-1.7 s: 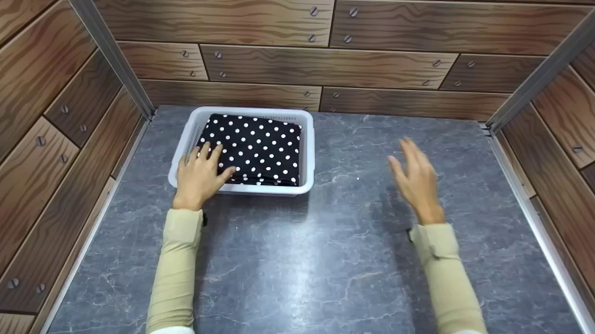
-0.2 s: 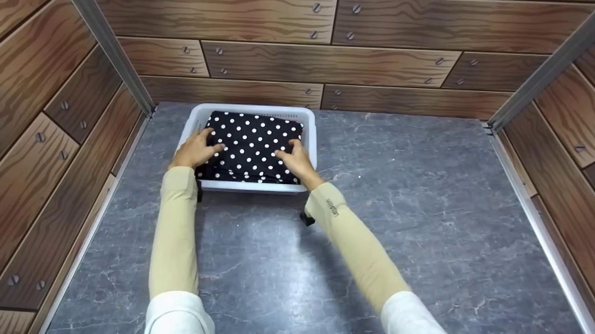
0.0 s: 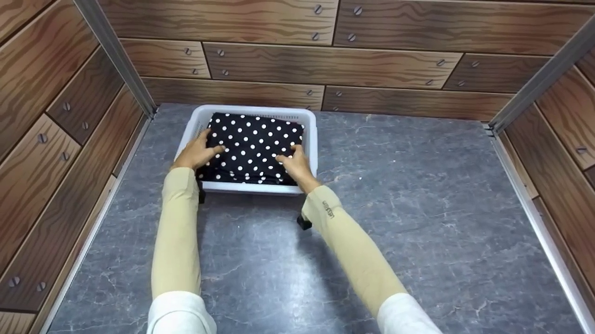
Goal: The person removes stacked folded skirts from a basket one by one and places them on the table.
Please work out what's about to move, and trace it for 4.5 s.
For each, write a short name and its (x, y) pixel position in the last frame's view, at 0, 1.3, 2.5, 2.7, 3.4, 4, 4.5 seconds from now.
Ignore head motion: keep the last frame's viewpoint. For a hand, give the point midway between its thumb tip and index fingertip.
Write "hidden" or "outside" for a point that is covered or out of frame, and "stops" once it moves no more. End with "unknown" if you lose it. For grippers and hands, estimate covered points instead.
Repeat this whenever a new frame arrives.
black polka-dot folded skirt: (253, 148) (253, 149) (253, 149) (253, 149) (263, 133) (298, 129) (332, 129)
left hand: (228, 143) (236, 152) (235, 155) (236, 155) (247, 141) (281, 136) (313, 135)
right hand: (293, 157) (286, 158) (287, 161) (287, 161) (302, 146) (337, 141) (370, 141)

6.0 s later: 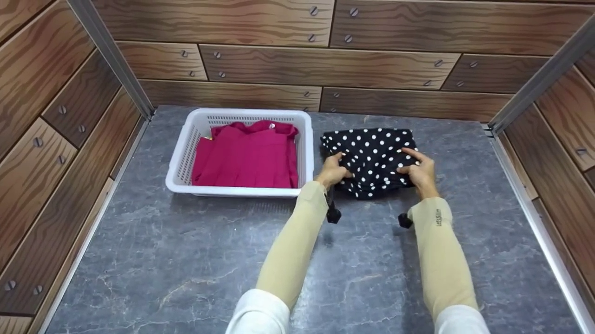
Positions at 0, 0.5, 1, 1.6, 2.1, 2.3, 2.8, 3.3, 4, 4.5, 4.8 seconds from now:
left hand: (353, 167) (340, 165) (339, 158) (322, 139) (284, 135) (269, 136) (247, 138) (235, 141) (219, 152) (219, 159) (220, 161)
right hand: (408, 165) (410, 172) (409, 164) (371, 140) (333, 140) (325, 139) (308, 138) (296, 145) (286, 161) (291, 166) (289, 167)

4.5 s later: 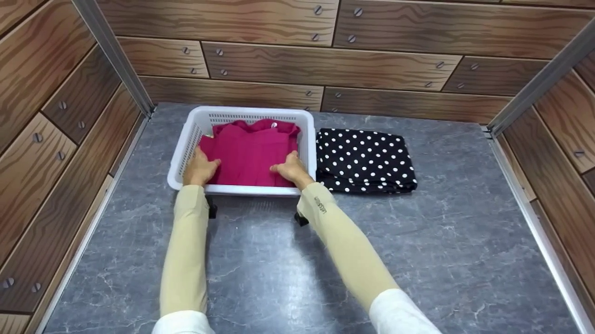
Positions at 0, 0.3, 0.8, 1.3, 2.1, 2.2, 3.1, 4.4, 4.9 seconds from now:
magenta folded skirt: (249, 156) (250, 155) (249, 155) (250, 156) (251, 151) (251, 150) (261, 134) (328, 145) (351, 164)
left hand: (220, 158) (221, 159) (221, 155) (237, 159) (235, 150) (235, 149) (243, 137) (303, 144) (325, 163)
right hand: (293, 165) (291, 166) (287, 162) (281, 163) (286, 157) (287, 155) (301, 140) (367, 157) (390, 176)

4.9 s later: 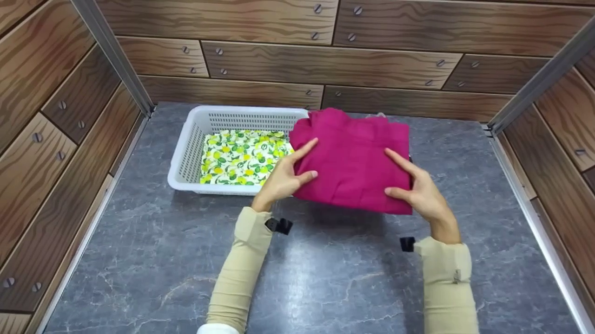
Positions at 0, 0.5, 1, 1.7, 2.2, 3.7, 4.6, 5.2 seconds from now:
magenta folded skirt: (351, 162) (366, 202) (364, 221) (362, 206) (362, 199) stops
left hand: (325, 162) (344, 203) (342, 221) (341, 207) (343, 201) (275, 157) (238, 132) (231, 141)
right hand: (390, 175) (402, 211) (399, 232) (396, 215) (396, 208) (338, 150) (295, 132) (291, 146)

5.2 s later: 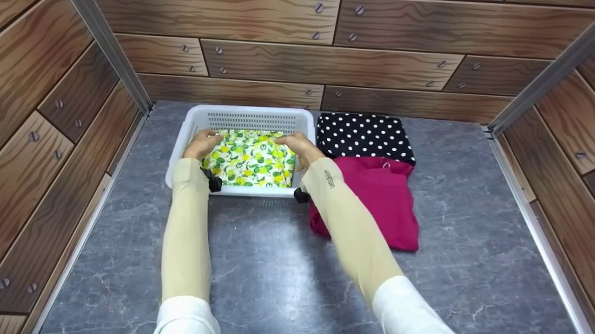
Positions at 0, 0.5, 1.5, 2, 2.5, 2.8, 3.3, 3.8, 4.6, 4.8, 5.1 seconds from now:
lemon-print folded skirt: (249, 159) (249, 158) (249, 160) (252, 160) (252, 160) (253, 158) (258, 146) (269, 134) (306, 130) (317, 130) (335, 133)
left hand: (230, 140) (227, 146) (227, 166) (231, 157) (238, 168) (239, 160) (241, 147) (249, 136) (283, 133) (294, 134) (312, 136)
right hand: (291, 146) (291, 158) (282, 171) (283, 173) (284, 169) (285, 163) (293, 151) (308, 142) (347, 143) (359, 144) (375, 147)

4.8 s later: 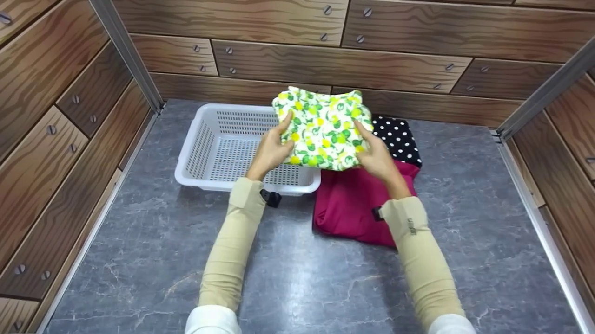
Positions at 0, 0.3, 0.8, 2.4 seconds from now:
lemon-print folded skirt: (324, 129) (341, 132) (367, 137) (453, 183)
left hand: (301, 133) (318, 135) (343, 142) (426, 190)
right hand: (364, 144) (381, 147) (407, 153) (497, 194)

